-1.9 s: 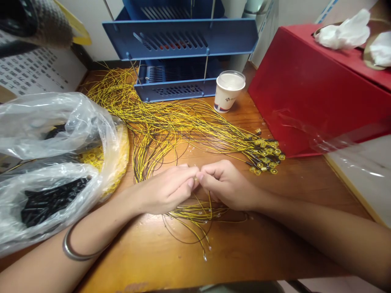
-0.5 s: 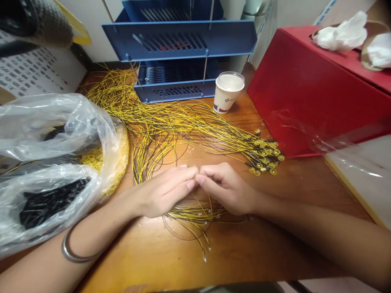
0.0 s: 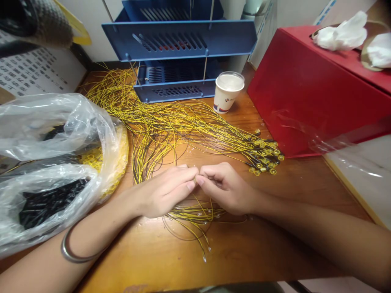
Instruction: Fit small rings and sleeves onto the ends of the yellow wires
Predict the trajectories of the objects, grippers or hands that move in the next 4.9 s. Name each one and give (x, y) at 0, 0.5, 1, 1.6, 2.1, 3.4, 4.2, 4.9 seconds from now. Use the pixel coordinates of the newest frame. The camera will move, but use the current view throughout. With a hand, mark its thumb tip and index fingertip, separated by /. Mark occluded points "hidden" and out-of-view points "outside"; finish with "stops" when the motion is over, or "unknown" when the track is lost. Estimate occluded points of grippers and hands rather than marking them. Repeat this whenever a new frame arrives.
yellow and black wire with ring and sleeve: (211, 203) (211, 202) (211, 203) (211, 202) (212, 203) (221, 213) (246, 153) (219, 228)
left hand: (196, 183)/(187, 194) (196, 182)/(187, 194) (197, 182)/(186, 194) (197, 183)/(187, 194) (198, 183)/(187, 193) (210, 214)/(205, 208) (209, 196)/(194, 195) (206, 163)/(230, 208)
right hand: (195, 180)/(213, 192) (196, 177)/(213, 191) (195, 178)/(214, 191) (195, 177)/(213, 191) (195, 178)/(213, 191) (213, 188)/(219, 214) unknown

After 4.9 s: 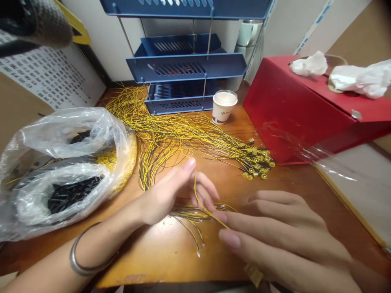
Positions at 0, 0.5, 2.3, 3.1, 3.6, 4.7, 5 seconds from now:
yellow and black wire with ring and sleeve: (205, 208) (221, 169) (190, 131) hidden hidden hidden hidden
left hand: (198, 161)/(220, 202) (162, 153)/(192, 184) unknown
right hand: (289, 265)/(235, 236) (268, 230)/(251, 217) (264, 167)/(254, 155) (264, 167)/(252, 160) (234, 190)/(242, 201) (232, 183)/(229, 183) (216, 182)/(212, 182)

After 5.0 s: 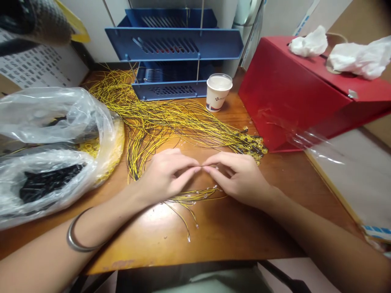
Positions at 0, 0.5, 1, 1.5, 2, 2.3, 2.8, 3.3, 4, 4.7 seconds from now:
yellow and black wire with metal tip: (202, 167) (199, 167) (201, 165) (201, 166) (202, 166) (201, 167) (202, 167) (202, 166) (203, 168) (206, 158)
right hand: (207, 169)/(203, 169) (205, 169)/(201, 171) (206, 166)/(205, 165) (210, 167)/(207, 168) (209, 167)/(205, 166) (208, 168)/(205, 170) (207, 170)/(204, 172) (208, 169)/(205, 172) (208, 170)/(206, 173) (219, 158)/(219, 157)

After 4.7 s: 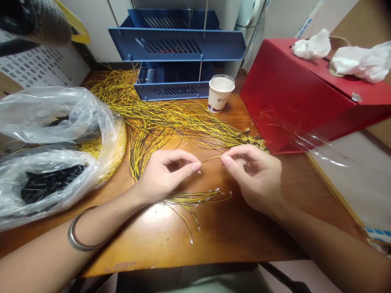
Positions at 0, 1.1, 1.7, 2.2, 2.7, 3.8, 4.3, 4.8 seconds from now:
yellow and black wire with metal tip: (210, 160) (211, 167) (212, 168) (225, 166) (264, 184) (221, 157) (227, 151) (235, 143)
left hand: (201, 167)/(201, 169) (204, 175)/(203, 180) (205, 176)/(203, 185) (206, 184)/(205, 190) unknown
right hand: (222, 159)/(222, 158) (217, 151)/(211, 171) (215, 154)/(205, 168) (238, 135)/(233, 164) (273, 127)/(281, 172) (238, 130)/(230, 148) (204, 163)/(206, 173) (236, 134)/(229, 142)

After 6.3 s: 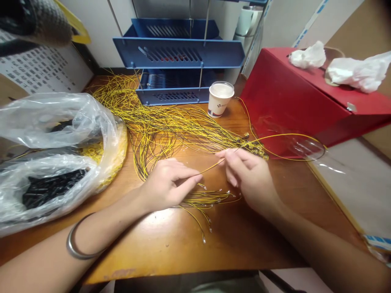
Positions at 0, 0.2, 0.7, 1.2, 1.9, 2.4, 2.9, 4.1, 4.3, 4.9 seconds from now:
yellow and black wire with metal tip: (293, 135) (298, 137) (304, 138) (340, 149) (344, 180) (357, 193) (351, 192) (346, 234) stops
left hand: (202, 178)/(202, 186) (202, 179)/(202, 186) (203, 181)/(204, 186) (197, 170)/(197, 178) (200, 177)/(199, 184) (205, 191)/(195, 193) (202, 173)/(201, 161) (200, 174)/(202, 175) (198, 173)/(202, 173) (199, 175)/(201, 177)
right hand: (223, 151)/(217, 159) (203, 175)/(201, 180) (206, 174)/(208, 183) (252, 145)/(253, 151) (213, 163)/(211, 177) (242, 144)/(234, 151) (227, 152)/(221, 163) (208, 172)/(207, 175) (209, 170)/(208, 175) (206, 174)/(208, 177)

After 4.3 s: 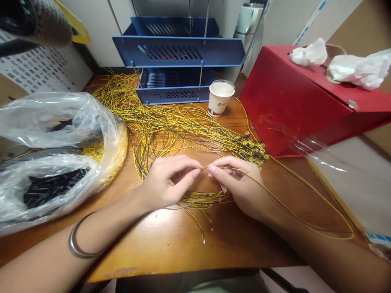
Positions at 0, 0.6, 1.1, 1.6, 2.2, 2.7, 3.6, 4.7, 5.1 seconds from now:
left hand: (199, 171)/(203, 172) (200, 173)/(202, 176) (199, 173)/(201, 174) (200, 175)/(201, 177) (200, 173)/(202, 176) (203, 175)/(201, 180) (202, 174)/(202, 176) (201, 175)/(206, 176) (200, 175)/(205, 173)

